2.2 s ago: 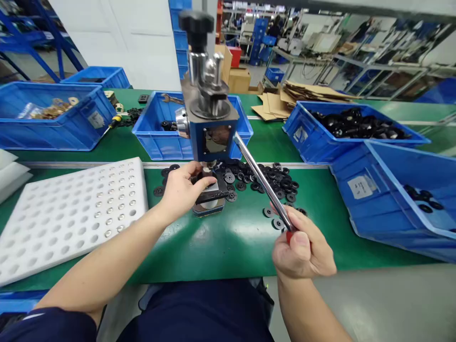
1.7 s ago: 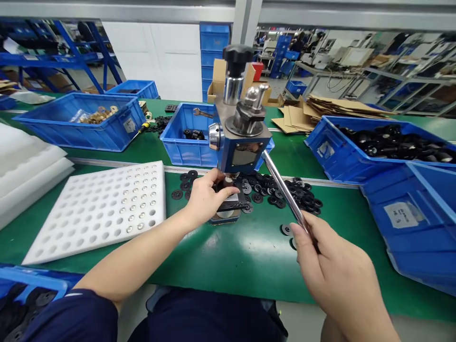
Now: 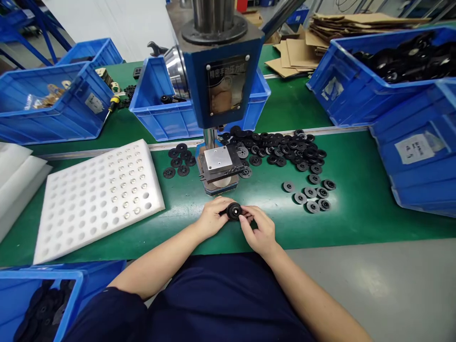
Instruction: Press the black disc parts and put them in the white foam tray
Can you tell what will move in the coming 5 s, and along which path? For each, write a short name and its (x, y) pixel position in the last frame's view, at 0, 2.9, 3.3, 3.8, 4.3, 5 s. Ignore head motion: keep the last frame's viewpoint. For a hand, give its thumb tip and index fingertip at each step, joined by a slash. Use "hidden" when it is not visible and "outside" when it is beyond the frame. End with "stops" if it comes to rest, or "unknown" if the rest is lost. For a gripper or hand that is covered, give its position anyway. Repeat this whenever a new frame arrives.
small metal cylinder: (146, 196) (191, 208) (226, 203) (227, 204) (230, 207) (229, 203)
flat black disc: hidden hidden hidden (244, 198) (238, 203) (230, 203)
left hand: (234, 210)/(239, 209) (201, 196)/(198, 200) (232, 208)/(232, 200) (230, 208)/(232, 202) (234, 210)/(235, 206) (231, 209)/(234, 208)
right hand: (243, 216)/(240, 208) (258, 189)/(258, 179) (240, 187)/(242, 173) (241, 198)/(242, 190) (238, 202)/(232, 194) (228, 225)/(227, 203)

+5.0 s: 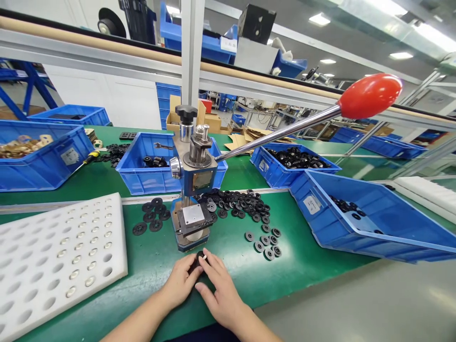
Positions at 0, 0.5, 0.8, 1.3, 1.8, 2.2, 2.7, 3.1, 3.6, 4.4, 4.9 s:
thick black grooved disc: hidden hidden (212, 253) (213, 259) (217, 255) (216, 258) (216, 259) (216, 259) (203, 262) stops
right hand: (200, 284)/(199, 257) (226, 257)/(226, 242) (213, 262)/(207, 254) (209, 265)/(205, 258) (216, 256)/(215, 249) (209, 258)/(215, 249) (208, 260)/(215, 249) (208, 260)/(217, 250) (199, 269)/(202, 254) stops

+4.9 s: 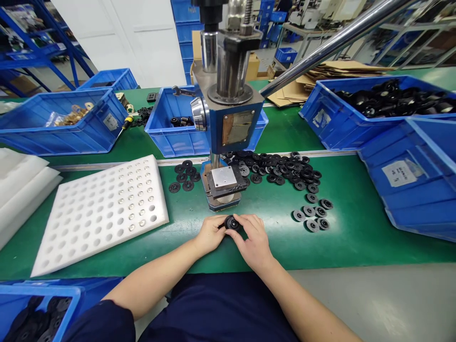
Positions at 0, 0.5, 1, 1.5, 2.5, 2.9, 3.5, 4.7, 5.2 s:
small metal cylinder: (227, 224) (225, 223) (227, 225) (229, 223) (224, 223) (226, 223) (230, 225) (233, 227) (234, 232)
flat black disc: (230, 222) (228, 221) (232, 224) (235, 222) (227, 222) (228, 222) (236, 224) (237, 227) (238, 232)
thick black grooved disc: (234, 223) (232, 223) (236, 225) (239, 223) (229, 222) (231, 223) (241, 224) (242, 228) (242, 233)
right hand: (228, 228)/(232, 215) (227, 228)/(230, 215) (234, 231)/(235, 214) (247, 230)/(244, 214) (240, 235)/(239, 218) (241, 234)/(240, 217) (245, 230)/(243, 216) (242, 232)/(242, 223) (241, 236)/(240, 230)

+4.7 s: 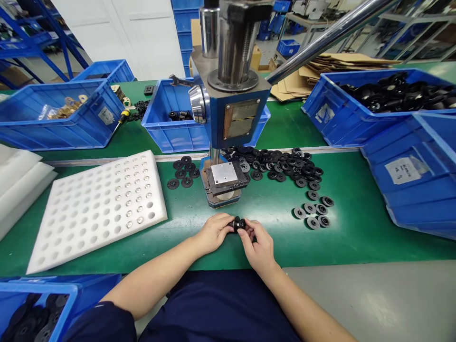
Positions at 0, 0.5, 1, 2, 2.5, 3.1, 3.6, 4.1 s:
left hand: (232, 225)/(238, 221) (233, 229)/(240, 227) (230, 226)/(239, 222) (234, 227)/(234, 228) (235, 226)/(231, 232) (235, 226)/(231, 231) (234, 226)/(232, 232) (238, 228)/(236, 220)
right hand: (242, 230)/(241, 220) (240, 234)/(239, 227) (241, 234)/(240, 218) (244, 236)/(245, 214) (242, 235)/(242, 214) (237, 240)/(242, 214) (238, 240)/(241, 214) (256, 228)/(255, 209)

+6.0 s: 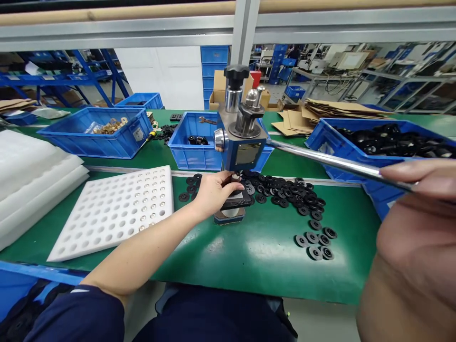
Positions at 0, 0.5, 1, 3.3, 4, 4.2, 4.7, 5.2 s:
chrome press lever with red knob: hidden hidden (313, 208) (294, 107) hidden hidden hidden hidden
small metal cylinder: (232, 181) (233, 186) (233, 186) (230, 236) (235, 249) (235, 251) (234, 249) (236, 247)
flat black disc: (235, 177) (235, 183) (235, 181) (239, 236) (238, 249) (237, 251) (238, 251) (239, 247)
thick black grooved disc: (236, 174) (235, 180) (236, 178) (242, 237) (239, 250) (239, 253) (240, 254) (241, 250)
left hand: (240, 184)/(241, 181) (241, 185)/(239, 185) (240, 186)/(238, 185) (235, 246)/(235, 236) (233, 250)/(241, 248) (230, 248)/(242, 244) (228, 250)/(239, 244) (233, 247)/(242, 243)

